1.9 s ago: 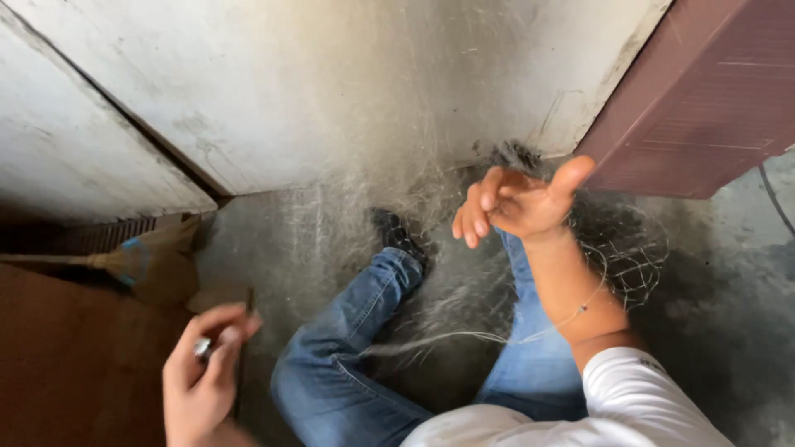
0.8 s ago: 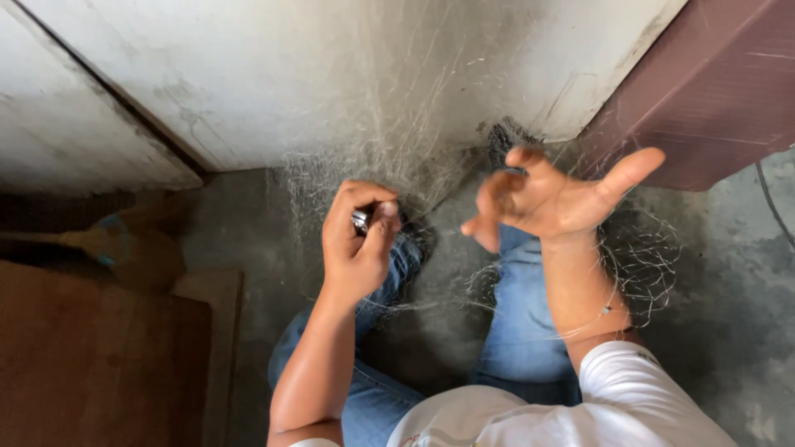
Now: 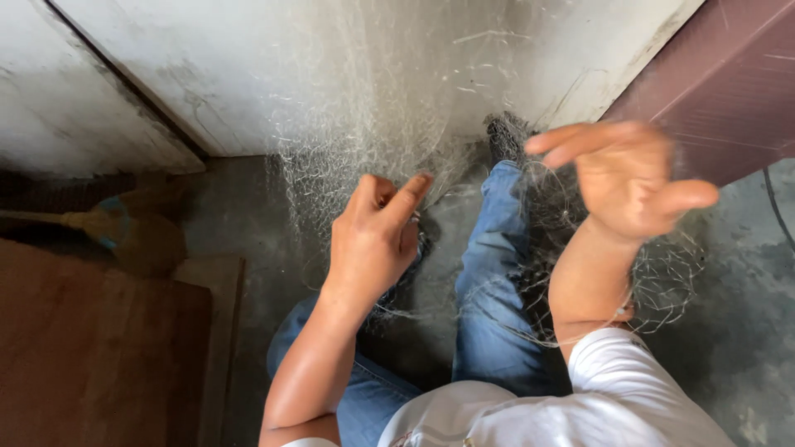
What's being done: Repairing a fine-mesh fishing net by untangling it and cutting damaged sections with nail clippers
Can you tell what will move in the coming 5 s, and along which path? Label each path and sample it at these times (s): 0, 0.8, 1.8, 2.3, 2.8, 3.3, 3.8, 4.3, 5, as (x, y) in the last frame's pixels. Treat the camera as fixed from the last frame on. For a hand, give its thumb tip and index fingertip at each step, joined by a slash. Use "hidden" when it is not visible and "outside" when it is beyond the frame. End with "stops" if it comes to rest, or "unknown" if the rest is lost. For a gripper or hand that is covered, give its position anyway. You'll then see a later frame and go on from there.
clear fine-mesh fishing net: (385, 137) (393, 131) (383, 137) (380, 134) (379, 135) (373, 138) (383, 129) (395, 123) (388, 106)
silver nail clippers: hidden (422, 228) (404, 230) (402, 231) (400, 228) (384, 229) (400, 218) (381, 191) (384, 161)
left hand: (396, 223)/(423, 175) (401, 235)/(442, 194) (388, 233)/(427, 198) (387, 230)/(422, 200) (384, 230)/(419, 198) (374, 220)/(409, 188) (399, 203)/(431, 183) (403, 174)/(420, 168) (426, 135)/(425, 137)
right hand: (715, 201)/(605, 140) (681, 91)/(506, 59) (649, 91)/(490, 68) (648, 83)/(526, 125) (641, 79)/(521, 50) (650, 87)/(481, 93) (648, 87)/(523, 98) (649, 84)/(521, 97) (646, 90)/(509, 105)

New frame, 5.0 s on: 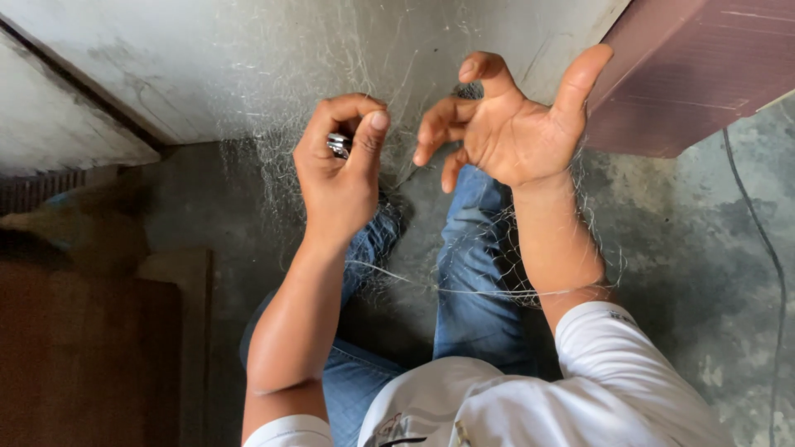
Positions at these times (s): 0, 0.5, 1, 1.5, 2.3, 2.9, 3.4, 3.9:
clear fine-mesh fishing net: (335, 84) (329, 90) (350, 86) (353, 90) (362, 112) (357, 99) (340, 96) (342, 107)
silver nail clippers: (338, 145) (339, 156) (329, 164) (301, 161) (258, 159) (402, 168) (401, 157) (414, 172)
left hand: (381, 115)/(380, 117) (375, 127)/(377, 130) (362, 137)/(366, 135) (334, 131)/(338, 132) (276, 133)/(238, 76) (450, 142)/(449, 149) (455, 128)/(455, 134) (476, 172)/(460, 109)
right hand: (605, 56)/(464, 79) (600, 62)/(454, 77) (577, 51)/(452, 78) (584, 35)/(451, 33) (588, 31)/(507, 55) (592, 75)/(486, 94) (628, 95)/(509, 132) (635, 89)/(524, 120)

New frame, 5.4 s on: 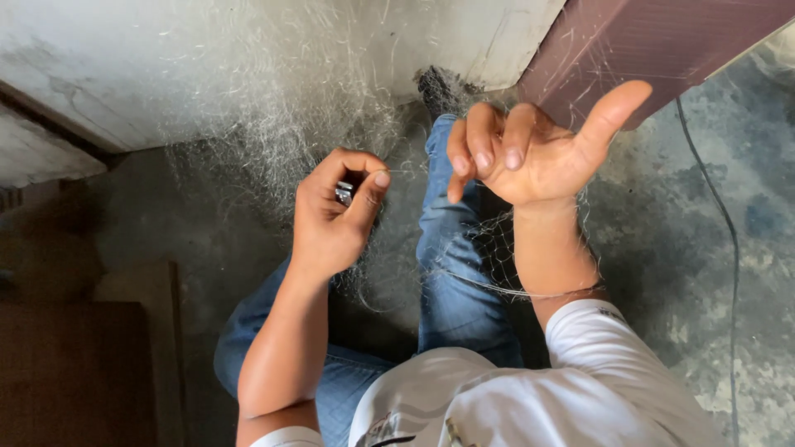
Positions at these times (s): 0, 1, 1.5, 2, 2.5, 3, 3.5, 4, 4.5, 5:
clear fine-mesh fishing net: (323, 99) (318, 104) (317, 111) (313, 111) (308, 114) (310, 116) (310, 118) (315, 111) (308, 118) (306, 125)
silver nail clippers: (344, 192) (352, 198) (420, 205) (419, 176) (420, 164) (423, 166) (412, 173) (270, 167) (375, 215) (398, 263)
left hand: (384, 172)/(381, 182) (372, 224)/(351, 145) (413, 209)/(421, 189) (421, 191)/(407, 150) (420, 182)/(405, 145) (421, 175)/(410, 146) (402, 174)/(403, 161) (274, 186)/(277, 170) (383, 205)/(395, 200) (402, 253)/(414, 242)
right hand: (645, 90)/(513, 169) (627, 108)/(508, 158) (632, 123)/(504, 181) (634, 126)/(505, 192) (634, 120)/(511, 193) (633, 120)/(514, 196) (627, 118)/(511, 197) (635, 96)/(539, 176) (630, 110)/(512, 169) (624, 133)/(484, 164)

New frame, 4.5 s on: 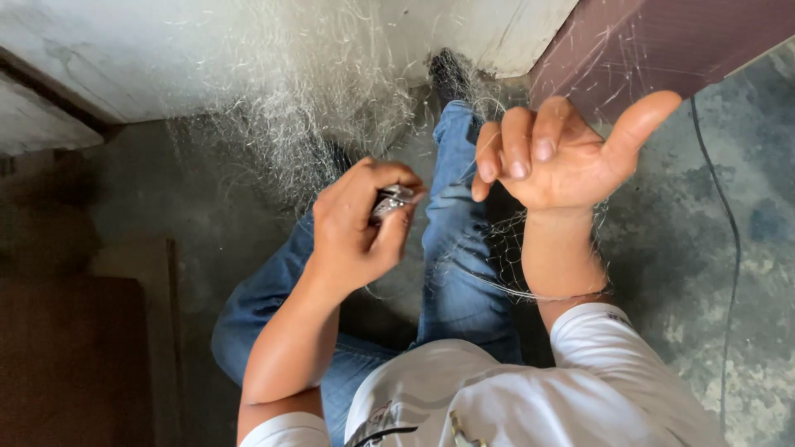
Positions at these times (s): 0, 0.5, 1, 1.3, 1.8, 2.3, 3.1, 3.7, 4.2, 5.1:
clear fine-mesh fishing net: (325, 93) (322, 101) (321, 104) (327, 108) (330, 103) (333, 107) (307, 175) (284, 161) (300, 135) (319, 166)
silver nail clippers: (391, 201) (411, 253) (396, 245) (387, 221) (395, 159) (339, 209) (260, 285) (233, 272) (264, 268) (308, 352)
left hand: (400, 191)/(412, 187) (416, 242)/(429, 232) (402, 237)/(413, 229) (415, 226)/(389, 197) (428, 159)/(432, 138) (371, 227)/(374, 222) (296, 277)/(300, 269) (270, 266)/(280, 270) (302, 267)/(309, 270) (312, 346)/(319, 305)
right hand: (673, 101)/(543, 159) (664, 126)/(511, 153) (654, 152)/(502, 156) (666, 149)/(511, 156) (655, 127)/(523, 164) (584, 86)/(533, 105) (372, 238)/(370, 217) (461, 230)/(446, 235) (498, 234)/(473, 240) (505, 266)/(482, 274)

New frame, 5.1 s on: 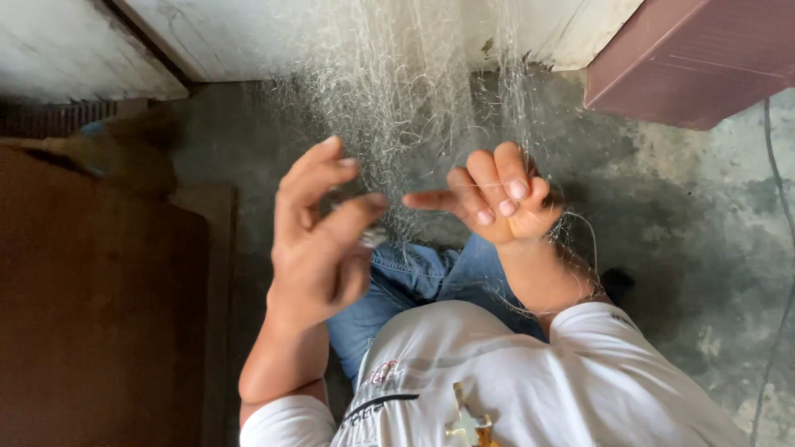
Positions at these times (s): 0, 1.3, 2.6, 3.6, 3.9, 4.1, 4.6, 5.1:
clear fine-mesh fishing net: (397, 87) (376, 86) (380, 87) (376, 95) stops
silver nail clippers: (371, 235) (422, 187) (428, 184) (426, 179) (426, 179) (426, 180) (424, 194) (398, 207)
left hand: (376, 228)/(384, 200) (417, 189)/(405, 163) (433, 197)/(406, 166) (430, 187)/(408, 163) (424, 189)/(408, 164) (424, 186)/(408, 164) (418, 199)/(413, 177) (404, 217)/(382, 193)
right hand: (547, 189)/(524, 198) (520, 204)/(505, 201) (553, 181)/(543, 182) (548, 173)/(536, 173) (547, 173)/(538, 173) (548, 171)/(536, 171) (550, 184)/(547, 174) (545, 190)/(542, 189)

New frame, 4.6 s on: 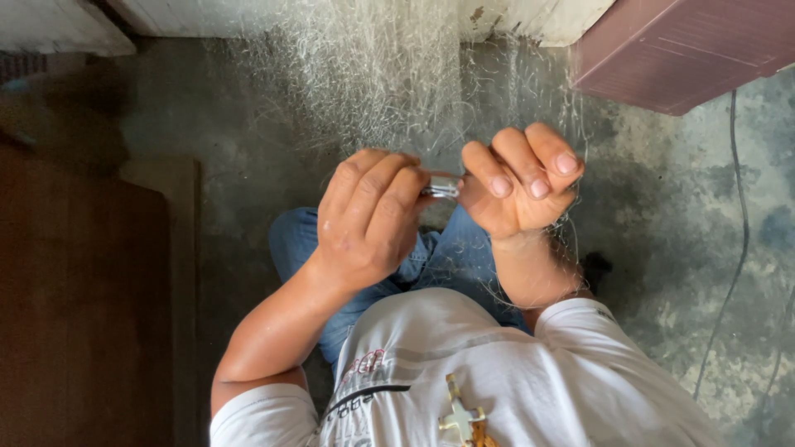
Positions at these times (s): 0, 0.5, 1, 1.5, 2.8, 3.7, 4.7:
clear fine-mesh fishing net: (388, 68) (391, 76) (395, 69) (396, 69) (430, 5) (443, 23) (459, 11)
silver nail clippers: (440, 190) (410, 203) (454, 179) (454, 180) (50, 225) (393, 169) (396, 98)
left hand: (434, 195)/(427, 170) (417, 214)/(393, 187) (449, 191)/(437, 158) (445, 190)/(438, 163) (54, 195)/(110, 216) (448, 166)/(440, 143) (436, 82)/(445, 93)
right hand: (576, 182)/(573, 171) (576, 191)/(574, 190) (574, 194)/(568, 201) (570, 193)/(567, 199) (737, 151)/(602, 102) (686, 160)/(510, 101) (664, 136)/(540, 180)

